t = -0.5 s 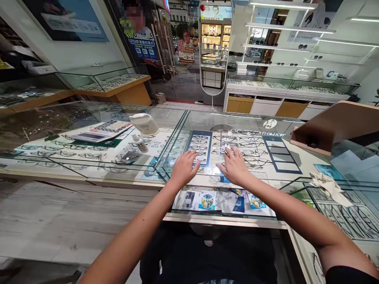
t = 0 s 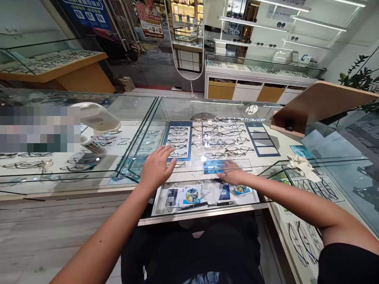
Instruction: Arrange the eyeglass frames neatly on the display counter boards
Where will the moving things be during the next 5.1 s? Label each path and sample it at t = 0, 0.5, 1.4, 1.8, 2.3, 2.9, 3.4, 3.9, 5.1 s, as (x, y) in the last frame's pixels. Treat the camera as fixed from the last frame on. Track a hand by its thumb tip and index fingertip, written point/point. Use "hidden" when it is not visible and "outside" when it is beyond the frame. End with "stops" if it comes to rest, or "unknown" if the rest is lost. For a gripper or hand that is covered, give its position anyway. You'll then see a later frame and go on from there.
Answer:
black oval eyeglass frames: hidden hidden hidden hidden hidden hidden hidden (221, 156) (165, 155)
brown round eyeglass frames: hidden (241, 157) (216, 184) (206, 156) stops
left hand: (175, 158)/(176, 150) (176, 158)/(176, 150) (174, 158)/(176, 150) (175, 158)/(177, 150) (175, 158)/(177, 150) (175, 159)/(177, 150) (176, 159)/(177, 150) (175, 159)/(176, 150) (135, 155)/(144, 151)
right hand: (217, 175)/(221, 169) (235, 164)/(237, 158) (216, 197)/(215, 185) (203, 177)/(206, 162) (199, 169)/(208, 161) (195, 182)/(204, 169) (211, 172)/(214, 163) (211, 165)/(214, 160) (157, 176)/(172, 162)

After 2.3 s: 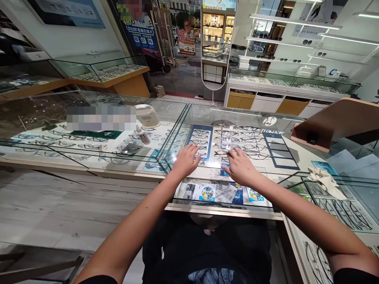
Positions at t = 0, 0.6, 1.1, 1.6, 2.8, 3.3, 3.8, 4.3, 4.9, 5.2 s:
black oval eyeglass frames: hidden hidden hidden (237, 161) (193, 150) (197, 151) stops
dark thin-rimmed eyeglass frames: hidden hidden hidden hidden hidden hidden (248, 139) (251, 135) (248, 127) (250, 125)
left hand: (200, 154)/(201, 148) (200, 154)/(202, 148) (201, 155)/(201, 148) (200, 155)/(201, 148) (170, 147)/(176, 145) (173, 147)/(178, 146) (179, 146)/(181, 146) (176, 143)/(177, 144) stops
right hand: (220, 165)/(228, 161) (217, 176)/(225, 167) (228, 173)/(230, 166) (228, 167)/(230, 164) (187, 165)/(198, 156) (186, 186)/(193, 170) (253, 146)/(251, 147) (252, 133)/(251, 136) (250, 132)/(249, 131) (253, 130)/(252, 129)

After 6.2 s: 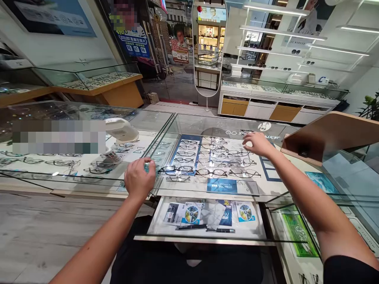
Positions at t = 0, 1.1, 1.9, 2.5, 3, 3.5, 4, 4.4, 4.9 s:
thin metal eyeglass frames: (244, 174) (244, 174) (244, 174) (257, 160) (259, 152) (261, 155) stops
thin wire eyeglass frames: (241, 162) (246, 151) (254, 143) stops
light wire-rimmed eyeglass frames: hidden hidden (216, 146) (216, 146) (216, 146) (216, 146) (216, 146) (219, 143) (227, 136)
left hand: (152, 162)/(153, 163) (154, 162)/(154, 164) (154, 162)/(154, 164) (154, 162)/(155, 164) (154, 162)/(154, 164) (154, 162)/(155, 161) (206, 141)/(206, 139) (211, 144)/(210, 143) (220, 139)/(220, 139)
right hand: (245, 146)/(243, 146) (248, 156)/(248, 156) (249, 165)/(248, 162) (255, 163)/(255, 164) (261, 153)/(260, 154) (249, 171)/(247, 168) (245, 178)/(243, 172) stops

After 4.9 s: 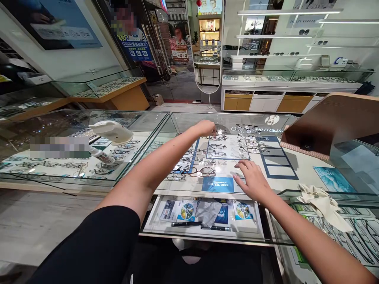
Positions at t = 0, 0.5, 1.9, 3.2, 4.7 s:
brown round eyeglass frames: (202, 171) (202, 171) (202, 171) (214, 166) (221, 149)
slim dark eyeglass frames: (213, 155) (213, 155) (222, 145) (223, 140) (223, 140)
left hand: (213, 135)/(214, 135) (219, 130)/(219, 128) (215, 145)/(216, 147) (206, 165)/(206, 167) (164, 169)/(165, 170)

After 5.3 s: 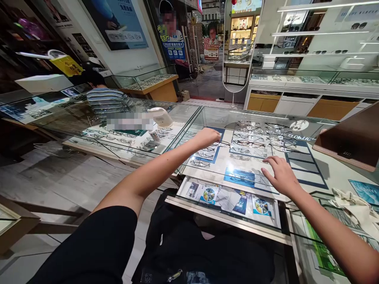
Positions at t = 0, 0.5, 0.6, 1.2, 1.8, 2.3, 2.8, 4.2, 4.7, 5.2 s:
black oval eyeglass frames: (225, 144) (223, 142) (214, 140) stops
fine metal eyeglass frames: hidden hidden hidden (240, 151) (241, 153) (223, 174) (217, 153) hidden hidden hidden
dark round wire eyeglass frames: hidden hidden hidden hidden hidden hidden hidden (240, 147) (236, 149) (233, 151)
left hand: (215, 141)/(215, 143) (214, 140)/(213, 140) (205, 142)/(203, 145) (190, 143)/(192, 145) (193, 140)/(189, 151) (194, 140)/(190, 150) (197, 146)/(194, 141) (196, 143)/(193, 140) stops
right hand: (263, 168)/(263, 163) (263, 172)/(262, 166) (255, 182)/(252, 175) (228, 173)/(228, 173) (241, 159)/(242, 158) (228, 175)/(227, 176) (221, 156)/(222, 159) (225, 175)/(228, 177) unknown

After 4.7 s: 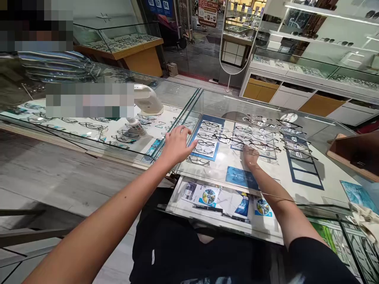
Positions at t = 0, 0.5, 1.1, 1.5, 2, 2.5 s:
dark round wire eyeglass frames: (243, 148) (238, 150) (210, 221) (237, 125) (227, 120) (219, 133)

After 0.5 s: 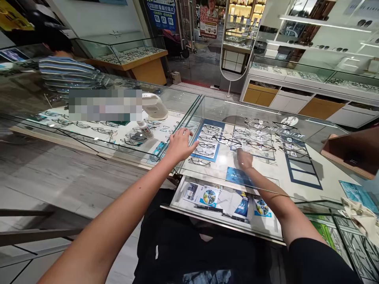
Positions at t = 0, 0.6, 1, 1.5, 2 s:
dark round wire eyeglass frames: (236, 151) (209, 211) (232, 126) (225, 123) (216, 133)
right hand: (235, 155)/(237, 153) (221, 204)/(220, 203) (237, 129)/(237, 129) (231, 126)/(230, 126) (226, 134)/(220, 127)

